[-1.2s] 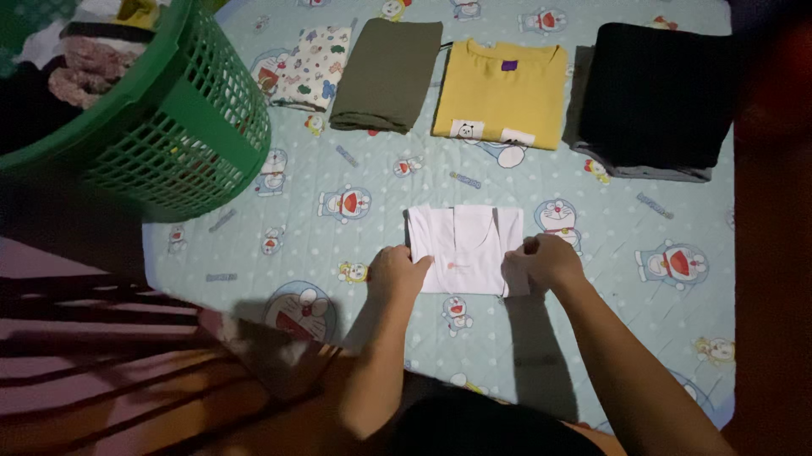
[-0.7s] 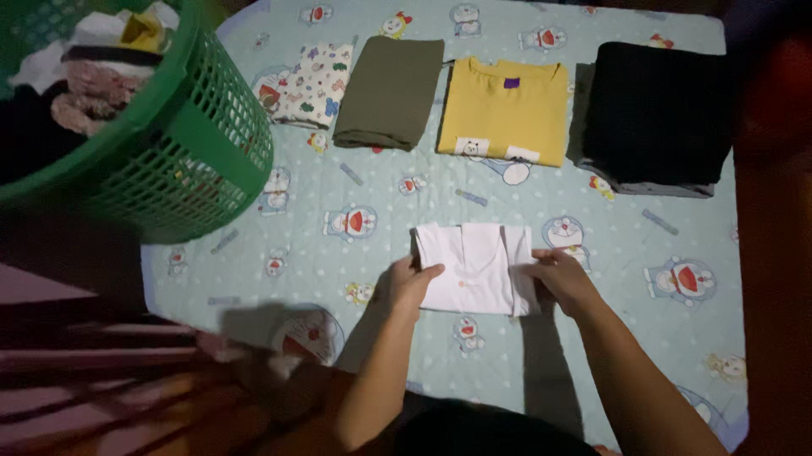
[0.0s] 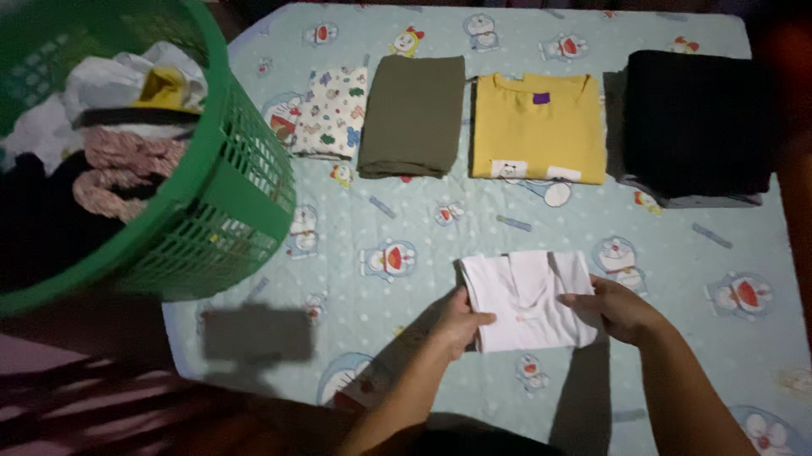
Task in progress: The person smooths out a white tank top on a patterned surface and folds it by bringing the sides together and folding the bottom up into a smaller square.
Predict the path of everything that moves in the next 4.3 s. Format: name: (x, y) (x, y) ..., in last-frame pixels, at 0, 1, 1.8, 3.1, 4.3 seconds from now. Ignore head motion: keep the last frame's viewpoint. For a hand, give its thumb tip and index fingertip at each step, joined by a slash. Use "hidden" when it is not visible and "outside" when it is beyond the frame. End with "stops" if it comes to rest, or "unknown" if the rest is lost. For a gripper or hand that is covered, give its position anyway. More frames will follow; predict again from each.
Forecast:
folded white tank top: (528, 300) (362, 125) (330, 106) (324, 113) (317, 101)
left hand: (497, 316)/(489, 287) (374, 169)/(355, 154) (354, 149)/(328, 150) (344, 168)/(342, 166) (341, 188)/(342, 186)
right hand: (566, 294)/(564, 283) (400, 107)/(396, 90) (346, 90)/(331, 67) (340, 75)/(337, 62) (332, 144)/(342, 132)

